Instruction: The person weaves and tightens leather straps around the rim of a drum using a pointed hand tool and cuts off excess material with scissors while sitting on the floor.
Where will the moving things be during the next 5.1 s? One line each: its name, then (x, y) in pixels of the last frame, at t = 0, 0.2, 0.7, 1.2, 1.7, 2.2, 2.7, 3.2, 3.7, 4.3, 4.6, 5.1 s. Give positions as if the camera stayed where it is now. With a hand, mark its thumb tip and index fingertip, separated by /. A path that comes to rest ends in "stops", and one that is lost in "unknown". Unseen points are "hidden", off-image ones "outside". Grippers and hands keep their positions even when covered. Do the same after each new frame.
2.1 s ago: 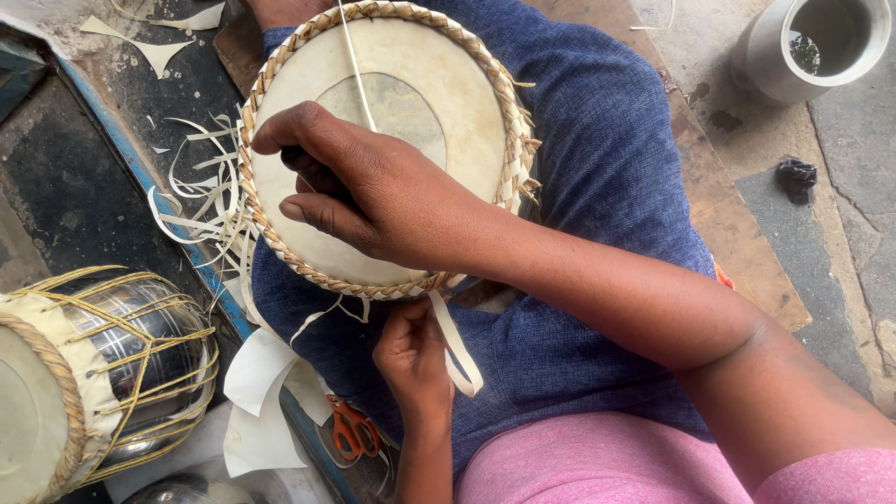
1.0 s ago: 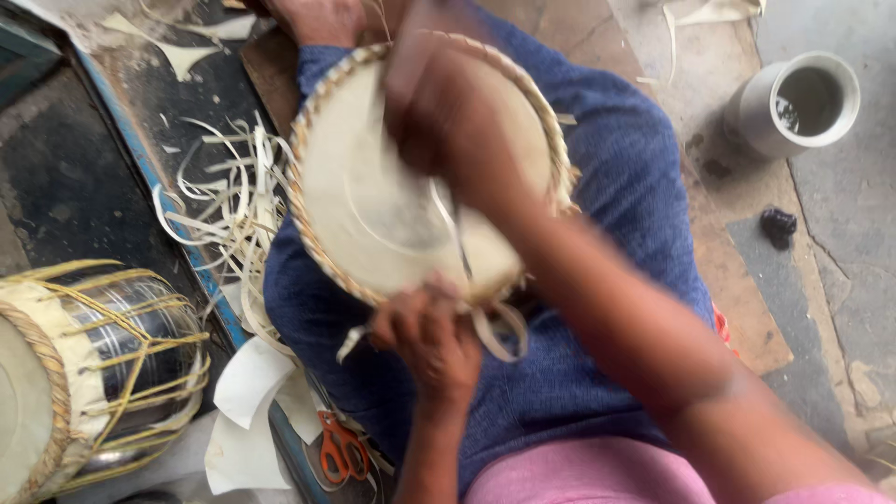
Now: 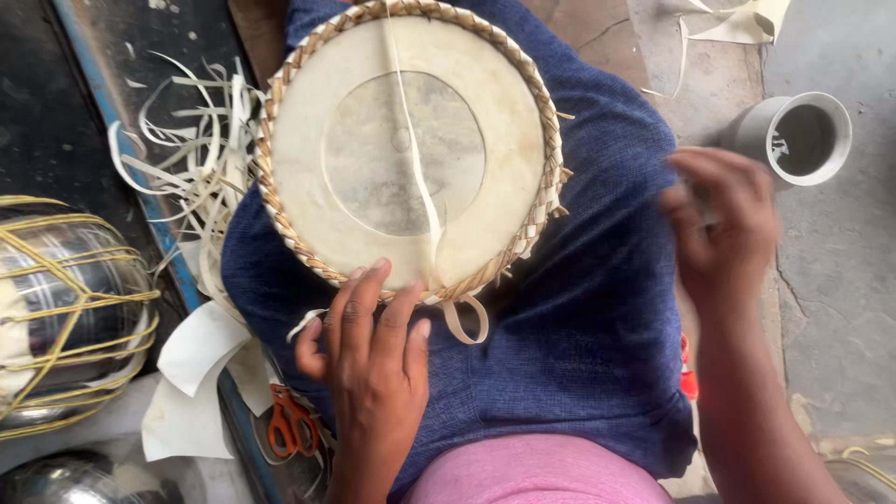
metal tabla drum with braided rim: (409, 154) (398, 182) (381, 210) (360, 199) (351, 216) (330, 213) (318, 225) (299, 227) (301, 232) (303, 227) stops
wooden-handled awl: (720, 238) (714, 292) (714, 292) (699, 245) (713, 256) (725, 257) (698, 258) (516, 302) (586, 316) (707, 391) (703, 398) (651, 382)
long cream leather strap: (468, 319) (464, 343) (482, 208) (455, 215) stops
left hand: (424, 323)/(413, 292) (422, 323)/(416, 311) (476, 342)/(438, 335) (435, 309)/(418, 304) (432, 331)/(409, 310) (460, 360)/(441, 337) (446, 355)/(438, 342) (423, 353)/(424, 338) (420, 347)/(418, 340) (421, 358)/(428, 356) (426, 360)/(427, 355) (429, 352)/(423, 349)
right hand: (668, 193)/(681, 168) (443, 314)/(454, 276) (510, 116)/(527, 108) (706, 243)/(725, 231) (710, 238)/(720, 216) (700, 245)/(741, 233) (729, 217)/(706, 184) (512, 329)/(478, 268) (596, 304)/(555, 265) (754, 426)/(675, 386) (759, 459)/(663, 396) (690, 441)/(625, 377)

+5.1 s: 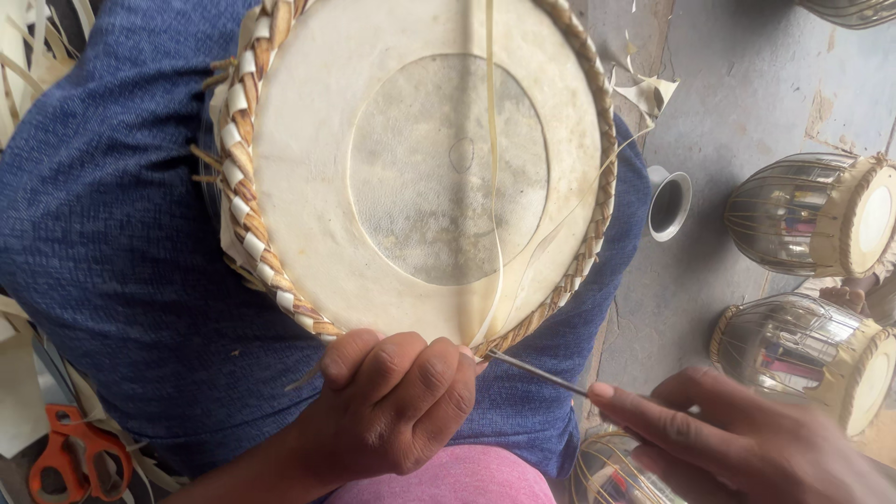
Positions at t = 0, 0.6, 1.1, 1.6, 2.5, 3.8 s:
metal tabla drum with braided rim: (420, 165) (459, 186) (544, 182) (587, 221) (834, 292) (834, 292)
wooden-handled awl: (616, 406) (552, 417) (490, 381) (507, 429) (542, 449) (542, 449)
long cream leather strap: (494, 168) (494, 168) (494, 168) (632, 452) (551, 338) (515, 175)
left hand: (466, 365)/(463, 362) (485, 367)/(483, 360) (510, 326)/(499, 302) (570, 371)/(556, 352) (594, 438)/(575, 395) (457, 354)/(432, 364)
right hand: (658, 469)/(614, 405) (542, 451)/(547, 398) (500, 410)/(492, 346) (548, 332)/(518, 338) (563, 432)/(561, 410) (559, 396)/(551, 397)

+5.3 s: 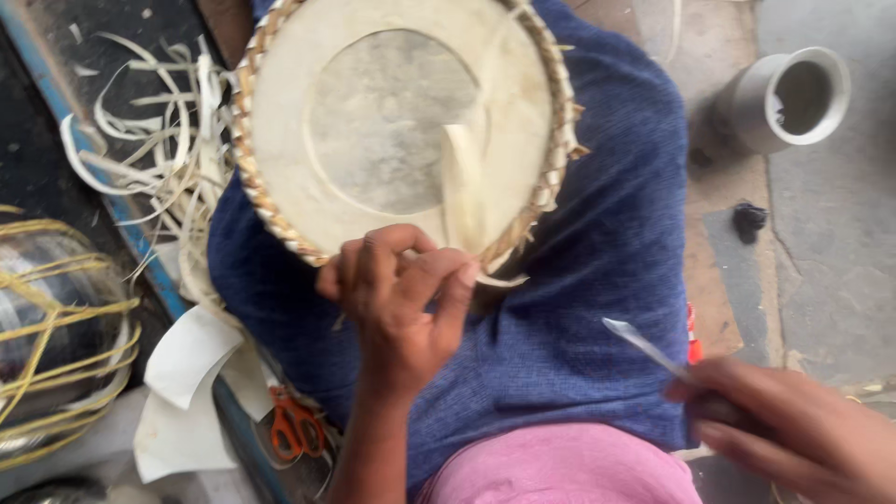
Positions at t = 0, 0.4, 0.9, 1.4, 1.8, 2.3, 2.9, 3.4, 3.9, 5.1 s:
metal tabla drum with braided rim: (400, 123) (442, 92) (452, 111) (435, 130) (430, 154) (436, 155) (438, 143) (424, 165) (418, 164) (407, 161)
wooden-handled awl: (696, 385) (722, 217) (735, 239) (735, 239) (735, 239) (735, 239) (735, 239) (756, 258) (793, 234) (684, 325)
long cream leather strap: (459, 182) (474, 169) (491, 192) (690, 375) (578, 386) (483, 230) (601, 361) stops
left hand: (480, 265)/(465, 265) (483, 263)/(470, 255) (486, 269)/(483, 256) (478, 278)/(473, 257) (480, 304)/(476, 281) (482, 290)/(480, 286) (475, 296)/(473, 286) (486, 307)/(479, 294) (493, 308)/(482, 297) (476, 288)/(470, 284)
right hand: (696, 415)/(669, 365) (714, 230)/(726, 202) (531, 320)/(549, 304) (739, 303)/(738, 295) (510, 363)/(492, 348) (562, 314)/(570, 367) (709, 310)/(653, 316) (753, 271)/(781, 255) (841, 137)/(842, 151) (767, 377)/(707, 326)

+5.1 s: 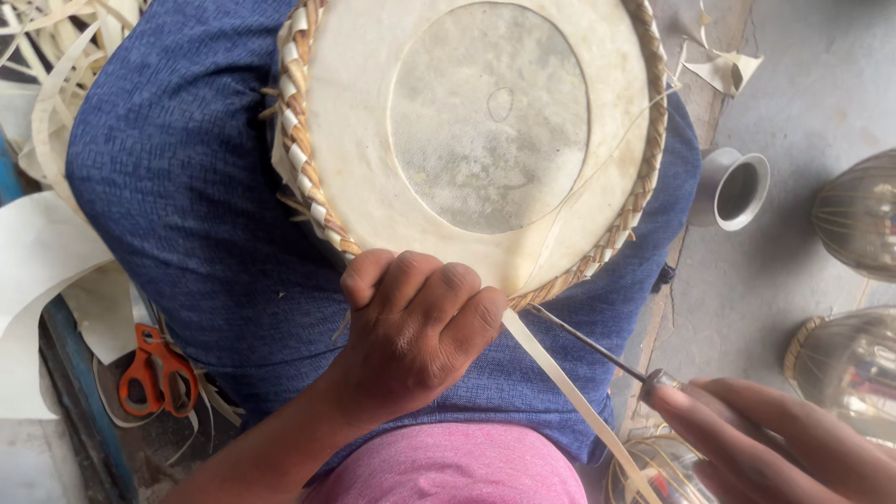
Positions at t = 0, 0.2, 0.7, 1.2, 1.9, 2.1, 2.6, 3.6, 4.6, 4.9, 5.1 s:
metal tabla drum with braided rim: (472, 126) (470, 126) (465, 121) (459, 116) (469, 118) (473, 116) (518, 134) (513, 104) (521, 98) (545, 110) (547, 115)
wooden-handled awl: (665, 389) (663, 396) (645, 413) (620, 401) (566, 411) (574, 405) (536, 378) (566, 413) stops
long cream leather strap: (574, 189) (574, 189) (574, 189) (574, 189) (574, 189) (574, 189) (574, 189) (574, 189) (660, 240) (597, 261) (662, 327)
left hand: (496, 307)/(500, 304) (491, 319)/(502, 305) (488, 322)/(501, 302) (488, 323)/(502, 307) (499, 321)/(511, 320) (502, 317)/(514, 320) (505, 329)/(522, 332) outside (597, 256)/(592, 254) (594, 286)/(600, 282) (587, 295)/(604, 289)
right hand: (712, 448)/(679, 392) (699, 460)/(661, 386) (657, 469)/(638, 398) (601, 455)/(603, 391) (569, 443)/(569, 389) (563, 440)/(571, 382) (568, 387)/(500, 363) (622, 307)/(609, 276) (696, 261)/(644, 257) (639, 313)/(606, 309) (727, 382)/(685, 372)

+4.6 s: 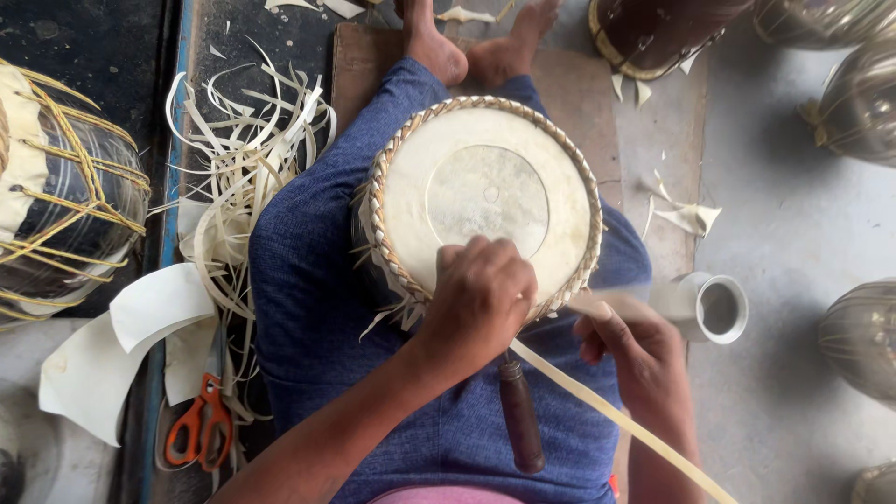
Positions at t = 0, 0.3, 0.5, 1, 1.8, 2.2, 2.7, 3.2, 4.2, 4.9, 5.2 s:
metal tabla drum with braided rim: (480, 213) (486, 212) (484, 211) (484, 211) (490, 207) (489, 207) (479, 204) (492, 207) (510, 222) (493, 220) (493, 222)
wooden-handled awl: (517, 399) (517, 399) (517, 399) (517, 399) (506, 384) (508, 375) (500, 378) (556, 378) (665, 378) stops
long cream leather strap: (588, 304) (561, 337) (607, 376) (522, 298) (494, 244) (497, 244) (502, 251) (506, 359) (480, 362) (506, 365) (530, 364)
left hand: (530, 298)/(525, 294) (524, 310)/(528, 308) (522, 317)/(529, 310) (551, 357)/(528, 340) (481, 276)/(460, 277) (477, 275)/(460, 276) (490, 278)/(476, 264) (512, 290)/(484, 297) (499, 341)/(489, 334) (475, 340)/(478, 322) (467, 342)/(477, 328)
right hand: (605, 309)/(576, 314) (592, 370)/(572, 375) (659, 414)/(630, 412) (558, 367)/(544, 331) (512, 408)/(501, 365) (506, 406)/(495, 357) (496, 402)/(485, 355) outside/(600, 480) (492, 391)/(480, 403) (536, 372)/(509, 383) (558, 372)/(532, 386)

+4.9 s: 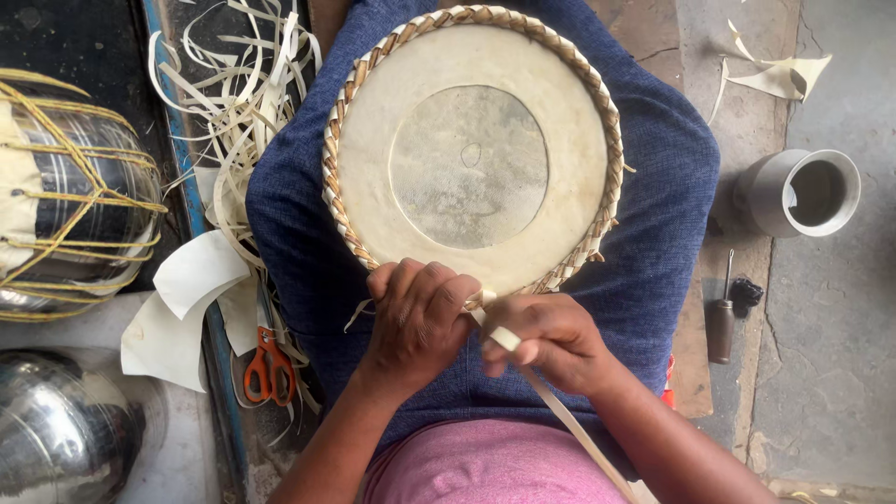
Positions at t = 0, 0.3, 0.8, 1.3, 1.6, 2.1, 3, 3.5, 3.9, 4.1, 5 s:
metal tabla drum with braided rim: (473, 157) (480, 157) (479, 141) (507, 153) (486, 159) (479, 147) (466, 132) (490, 120) (502, 122) (509, 108) (531, 124)
wooden-handled awl: (721, 316) (721, 316) (721, 316) (721, 317) (728, 319) (634, 269) (605, 250) (603, 245) (595, 239) (593, 229) (572, 225)
long cream leather strap: (567, 417) (567, 417) (567, 417) (754, 21) outside outside outside outside outside outside outside
long cream leather strap: (504, 336) (542, 325) (576, 334) outside (667, 30) (503, 30) outside outside outside outside outside
left hand: (481, 301)/(474, 284) (477, 300)/(479, 288) (469, 289)/(478, 280) (532, 127)/(507, 94) (544, 141)/(508, 108) (543, 83)/(489, 107) (529, 93)/(493, 116) (519, 91)/(486, 115) (520, 89)/(488, 116) (517, 85)/(488, 110) (505, 86)/(479, 113)
right hand: (534, 347)/(509, 357) (573, 335)/(547, 349) (623, 344)/(586, 361) (712, 328)/(736, 319) (717, 328)/(737, 325) (641, 320)/(670, 259) (618, 292)/(618, 228) (612, 296)/(615, 231) (611, 285)/(611, 222) (619, 270)/(618, 213) (597, 259)/(596, 203)

